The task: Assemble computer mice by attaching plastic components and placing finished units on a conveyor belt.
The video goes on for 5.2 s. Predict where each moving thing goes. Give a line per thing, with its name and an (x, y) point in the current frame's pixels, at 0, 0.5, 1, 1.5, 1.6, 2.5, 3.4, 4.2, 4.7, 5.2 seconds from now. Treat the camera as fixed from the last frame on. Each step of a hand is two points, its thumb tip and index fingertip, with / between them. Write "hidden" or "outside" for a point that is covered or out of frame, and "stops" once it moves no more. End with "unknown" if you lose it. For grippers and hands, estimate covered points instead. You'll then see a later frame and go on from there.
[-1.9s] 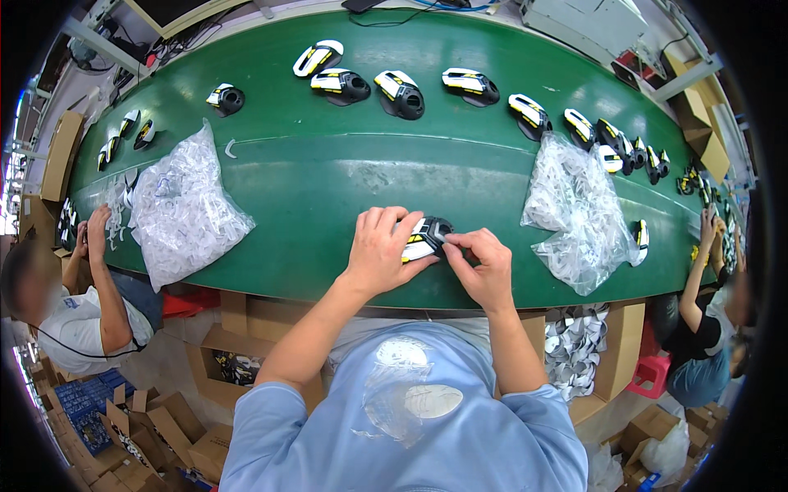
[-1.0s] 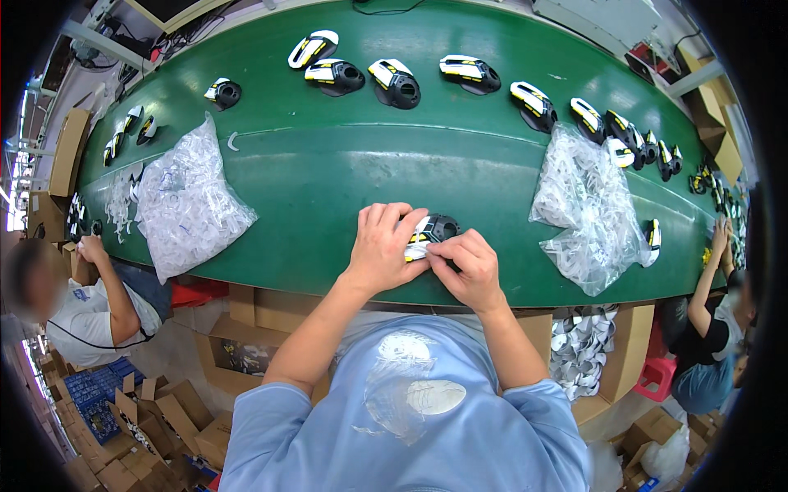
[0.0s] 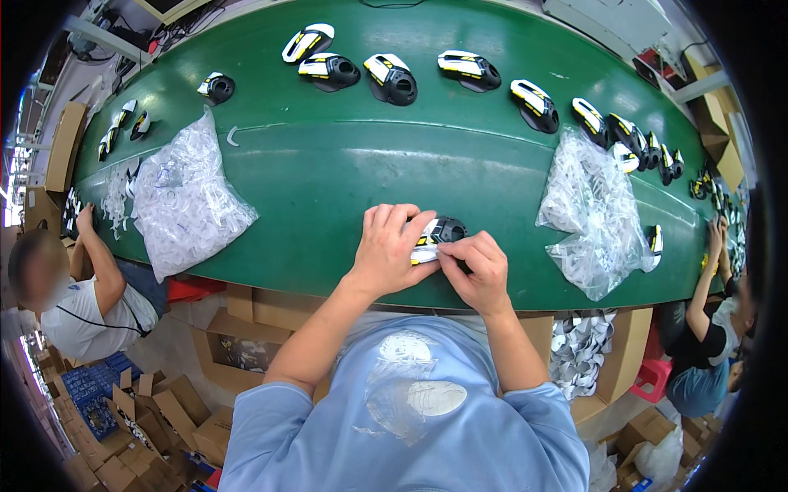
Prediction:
white curved mouse cover: hidden hidden hidden hidden hidden hidden hidden (555, 349) (497, 309) (428, 259)
small translucent plastic strip: (431, 248) (446, 230) (440, 242) (441, 245) (442, 246) (448, 249) hidden hidden hidden hidden
left hand: (434, 256)/(434, 213) (441, 258)/(431, 213) (439, 255)/(439, 214) (440, 259)/(446, 222) (440, 259)/(446, 223) (439, 259)/(448, 227) (395, 240)/(408, 210) (399, 235)/(414, 203) (445, 312)/(449, 280) (425, 290)/(423, 280)
right hand: (443, 253)/(444, 246) (455, 242)/(458, 235) (453, 251)/(453, 242) (456, 255)/(454, 248) (456, 256)/(454, 248) (458, 257)/(461, 252) (554, 312)/(556, 312) (552, 342)/(554, 343) (516, 307)/(516, 303) (427, 284)/(420, 243)

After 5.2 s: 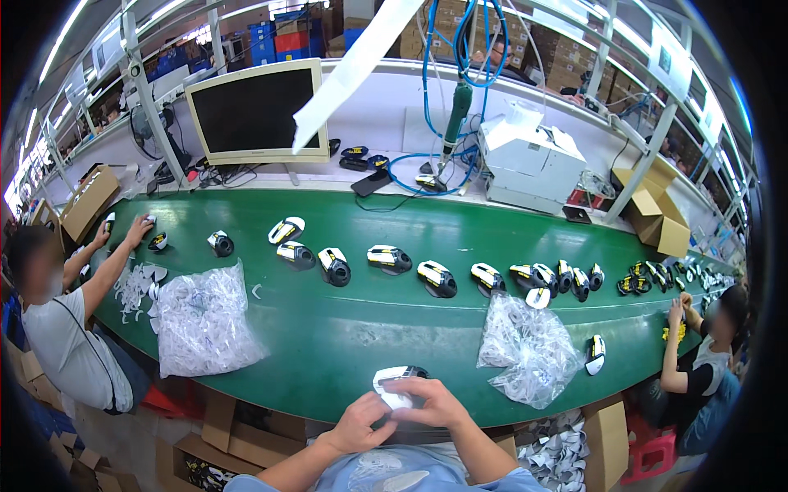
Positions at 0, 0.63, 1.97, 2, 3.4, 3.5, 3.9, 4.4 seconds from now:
white curved mouse cover: (394, 395) (436, 366) (423, 382) (424, 382) (424, 384) (425, 384) (424, 389) (437, 369)
left hand: (392, 417)/(391, 410) (403, 396)/(399, 360) (401, 398)/(398, 364) stops
right hand: (394, 412)/(388, 384) (429, 382)/(432, 349) (419, 399)/(418, 369) (419, 399)/(419, 369) (421, 396)/(424, 374) (423, 397)/(427, 375) (427, 400)/(425, 379) (430, 389)/(430, 366)

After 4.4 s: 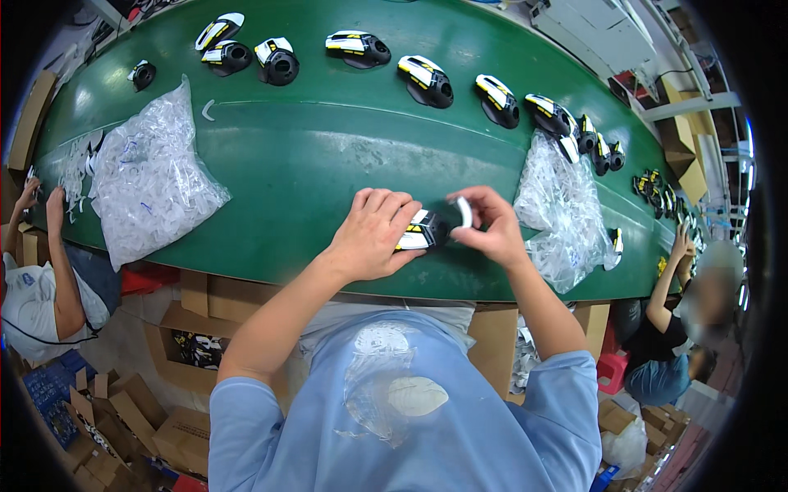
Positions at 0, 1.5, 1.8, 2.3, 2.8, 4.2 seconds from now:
black, white and yellow mouse body: (416, 230) (411, 230) (409, 239) (413, 231) (331, 122) (250, 46)
black, white and yellow mouse body: (357, 48) (357, 48) (357, 48) (357, 48) (357, 48) (439, 223)
white curved mouse cover: (463, 213) (430, 229) (431, 231) (432, 234) (344, 112) hidden
left hand: (414, 250)/(417, 206) (425, 249)/(424, 210) (423, 248)/(423, 207) (423, 243)/(408, 194) (350, 135)/(324, 102) (381, 230)/(389, 186)
right hand: (451, 239)/(454, 207) (439, 241)/(434, 213) (415, 164)/(421, 112) (388, 156)/(403, 97) (471, 259)/(476, 240) (530, 179)/(532, 175)

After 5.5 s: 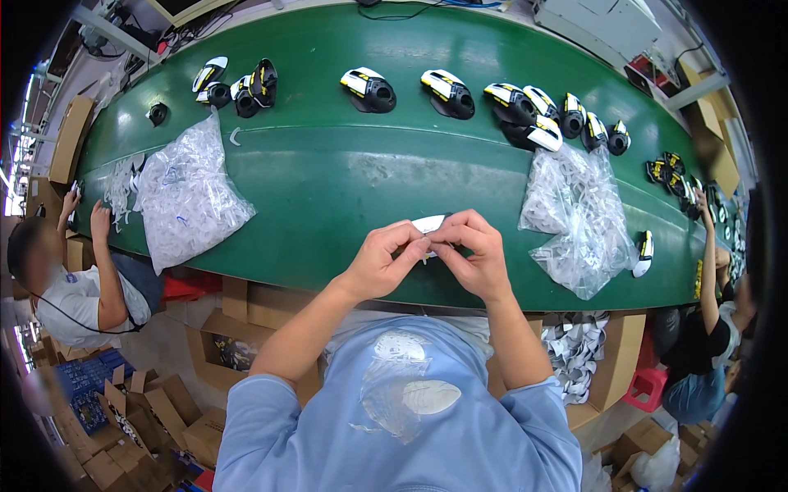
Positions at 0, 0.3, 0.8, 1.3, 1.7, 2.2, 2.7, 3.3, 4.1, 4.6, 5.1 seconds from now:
black, white and yellow mouse body: (431, 226) (431, 226) (438, 237) (440, 236) (447, 235) (451, 235) (449, 235) (450, 235) (460, 233) (436, 230) (440, 229)
small translucent plastic strip: (427, 250) (430, 229) (447, 224) (449, 232) (467, 224) (460, 230) (465, 226) (468, 225) hidden hidden hidden
left hand: (425, 245)/(423, 250) (426, 240)/(432, 244) (438, 258)/(436, 216) (441, 255)/(446, 218) (448, 256)/(452, 217) (450, 256)/(454, 216) (449, 257)/(452, 216) (447, 254)/(444, 209) (451, 250)/(468, 217) (411, 235)/(427, 199) (416, 232)/(433, 197)
right hand: (433, 246)/(432, 234) (427, 252)/(432, 240) (457, 234)/(458, 225) (455, 237)/(457, 231) (469, 238)/(472, 230) (466, 239)/(470, 232) (467, 239)/(471, 231) (475, 236)/(479, 231) (471, 256)/(468, 235) (559, 341)/(559, 340) (508, 335)/(518, 328)

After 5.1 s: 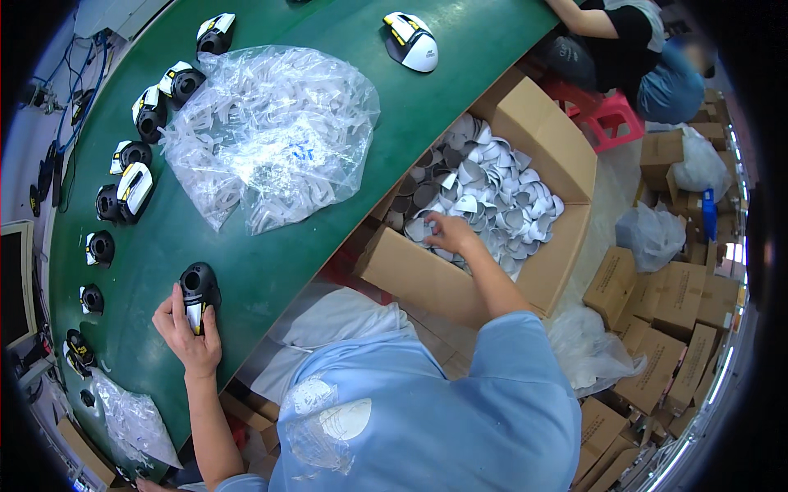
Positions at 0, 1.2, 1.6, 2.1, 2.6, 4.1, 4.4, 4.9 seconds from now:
black, white and yellow mouse body: (199, 298) (199, 298) (199, 298) (199, 298) (199, 298) (225, 284) (228, 289) (221, 288)
white curved mouse cover: (426, 224) (272, 318) (247, 336) (248, 346) (209, 258) (227, 270) stops
left hand: (207, 306)/(177, 281) (273, 331)/(283, 333) (251, 336)/(270, 364) (244, 359)/(255, 346) (216, 312)/(176, 296) (243, 286)/(203, 267) (245, 292)/(209, 270) (240, 294)/(200, 275)
right hand: (424, 236)/(427, 219) (281, 324)/(247, 293) (257, 348)/(223, 318) (255, 336)/(236, 318) (218, 258)/(204, 241) (243, 276)/(220, 259) (213, 277)/(189, 264) (86, 294)/(70, 254)

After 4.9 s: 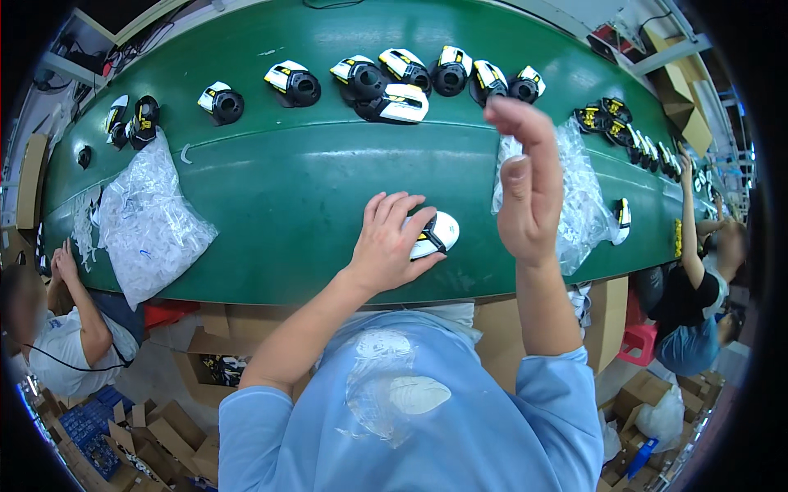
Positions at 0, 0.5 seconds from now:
black, white and yellow mouse body: (426, 234) (285, 76)
white curved mouse cover: (446, 230) (297, 60)
left hand: (434, 252)/(429, 211) (299, 72)/(268, 71)
right hand: (495, 154)/(493, 105) (470, 251)/(474, 239)

